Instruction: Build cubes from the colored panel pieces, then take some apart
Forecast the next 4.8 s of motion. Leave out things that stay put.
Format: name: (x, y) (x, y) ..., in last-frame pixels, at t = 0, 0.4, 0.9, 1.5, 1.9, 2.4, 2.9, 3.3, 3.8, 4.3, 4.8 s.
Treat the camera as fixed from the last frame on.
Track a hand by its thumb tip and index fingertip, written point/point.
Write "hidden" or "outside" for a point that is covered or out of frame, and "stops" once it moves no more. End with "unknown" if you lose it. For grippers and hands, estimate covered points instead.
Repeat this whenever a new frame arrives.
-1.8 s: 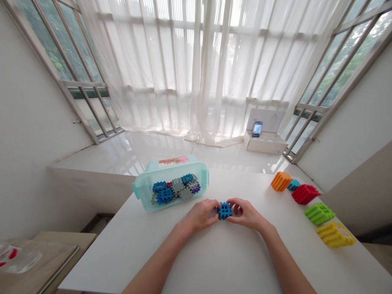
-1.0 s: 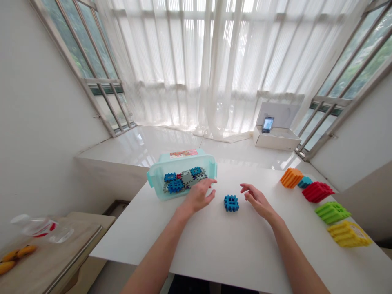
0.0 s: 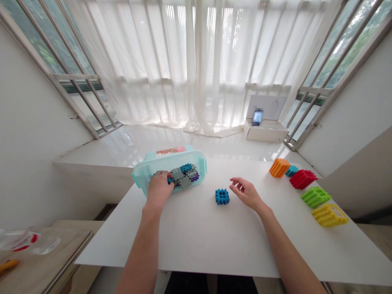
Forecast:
blue window panel: (178, 179) (184, 177) (219, 187) (223, 190) (223, 191) (222, 195) stops
blue window panel: (159, 176) (159, 176) (159, 176) (159, 176) (159, 176) (159, 176) (159, 176) (159, 176) (159, 176) (159, 173) (175, 173)
left hand: (168, 182)/(171, 178) (187, 175)/(189, 174) (213, 195)/(217, 192) (217, 195)/(219, 193) (216, 196)/(218, 194) (215, 199)/(217, 197) (215, 200)/(217, 199) (215, 201)/(217, 198) (202, 185)/(204, 181) (168, 177)/(167, 176) (167, 178)/(168, 173)
right hand: (230, 185)/(230, 182) (231, 185)/(230, 182) (226, 192)/(223, 184) (228, 197)/(225, 186) (227, 198)/(226, 188) (229, 199)/(227, 193) (230, 201)/(227, 194) (230, 201)/(227, 195) (231, 192)/(229, 186) (229, 192)/(227, 187) (228, 193)/(226, 189)

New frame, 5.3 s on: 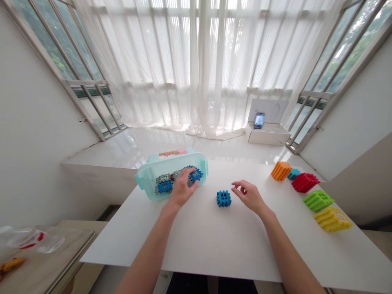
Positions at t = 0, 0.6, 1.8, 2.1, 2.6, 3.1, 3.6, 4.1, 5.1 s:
blue window panel: (195, 175) (222, 192) (224, 196) (224, 197) (224, 196) (224, 196) (224, 196) (224, 196) hidden
blue window panel: (165, 186) (165, 186) (165, 186) (165, 186) (165, 186) (180, 187) (195, 188) (211, 189) (223, 191)
left hand: (196, 180)/(196, 170) (219, 199)/(222, 187) (219, 201)/(221, 197) (218, 202)/(220, 196) (198, 182)/(199, 181) (174, 186)/(172, 183) (173, 183)/(172, 173) (215, 198)/(214, 179) (221, 199)/(220, 187)
right hand: (233, 188)/(231, 186) (229, 198)/(227, 190) (232, 201)/(228, 195) (233, 201)/(229, 195) (234, 191)/(231, 189) (234, 189)/(231, 189) (233, 189)/(231, 190) (230, 188)/(227, 192) (230, 196)/(228, 187)

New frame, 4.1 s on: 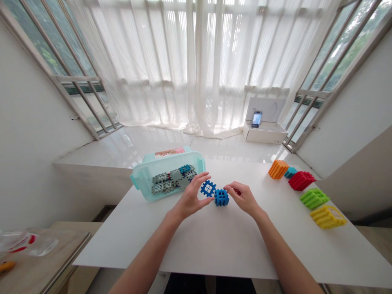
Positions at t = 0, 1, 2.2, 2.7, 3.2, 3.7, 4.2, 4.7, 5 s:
blue window panel: (208, 189) (220, 190) (222, 195) (222, 195) (222, 195) (222, 195) (222, 195) hidden hidden
light blue window panel: (185, 169) (185, 169) (185, 169) (185, 169) (188, 168) (191, 167) (212, 181) (220, 186) (221, 191)
left hand: (212, 197)/(212, 179) (219, 199)/(217, 186) (216, 199)/(219, 194) (188, 174)/(188, 172) (190, 171)/(184, 170) (189, 169)/(189, 169) (206, 183)/(208, 181) (215, 193)/(219, 190) (217, 196)/(218, 191)
right hand: (227, 187)/(224, 191) (228, 195)/(225, 186) (229, 200)/(227, 193) (232, 184)/(231, 189) (231, 184)/(231, 189) (230, 185)/(230, 189) (230, 188)/(228, 187) (227, 196)/(223, 187) (228, 196)/(225, 187)

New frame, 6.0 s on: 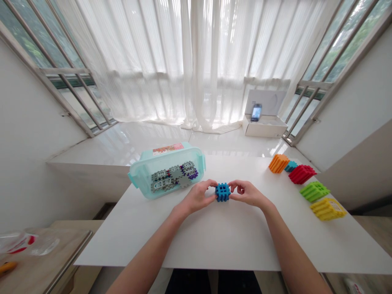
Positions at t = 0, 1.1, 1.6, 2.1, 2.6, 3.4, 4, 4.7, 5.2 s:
stack of blue panels: (222, 193) (227, 191) (267, 185) (284, 179) stops
light blue window panel: (222, 191) (228, 189) (269, 183) (286, 177) stops
solid gray panel: hidden hidden hidden hidden (176, 172) (196, 182) (217, 195) (213, 190) (213, 193)
left hand: (216, 196)/(218, 187) (219, 198)/(222, 183) (258, 191)/(260, 179) (276, 184)/(278, 174) (250, 186)/(247, 184) (191, 186)/(195, 183) (225, 205)/(222, 196) (216, 198)/(215, 185) (217, 203)/(216, 187)
right hand: (231, 196)/(227, 188) (236, 214)/(238, 218) (235, 218)/(240, 224) (237, 221)/(240, 226) (239, 215)/(247, 223) (223, 186)/(231, 194) (223, 191)/(223, 186) (226, 192)/(224, 190) (230, 188)/(230, 188)

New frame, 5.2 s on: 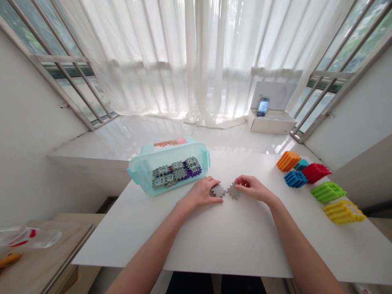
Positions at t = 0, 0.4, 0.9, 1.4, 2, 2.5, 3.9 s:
solid gray panel: (218, 191) (219, 192) (220, 194) (223, 195) (222, 195) (222, 196) (226, 194)
solid gray panel: (233, 191) (234, 191) (234, 191) (236, 187) (227, 192) stops
left hand: (222, 202)/(221, 185) (222, 203)/(223, 190) (221, 206)/(224, 189) (219, 202)/(222, 186) (220, 202)/(222, 190) (218, 198)/(221, 195) (218, 197)/(220, 195)
right hand: (236, 187)/(236, 187) (237, 185)/(234, 185) (236, 186)/(233, 183) (238, 194)/(234, 184) (229, 200)/(224, 189) (228, 201)/(222, 190) (234, 200)/(232, 194)

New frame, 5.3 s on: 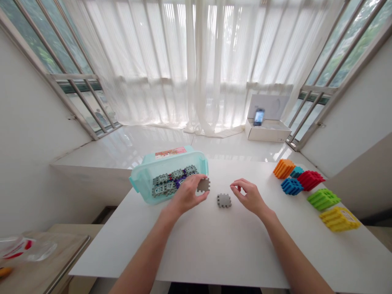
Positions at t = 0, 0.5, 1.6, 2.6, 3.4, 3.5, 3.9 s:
solid gray panel: (203, 185) (223, 188) (225, 198) (225, 200) stops
left hand: (206, 191)/(207, 179) (219, 197)/(221, 186) (218, 201)/(220, 198) (216, 204)/(220, 202) (214, 205)/(218, 204) (214, 206)/(218, 204) (201, 186)/(204, 184)
right hand: (233, 187)/(231, 190) (229, 188)/(230, 188) (233, 203)/(230, 196) (233, 206)/(231, 202) (233, 208)/(232, 204) (233, 208)/(231, 203) (233, 205)/(231, 193)

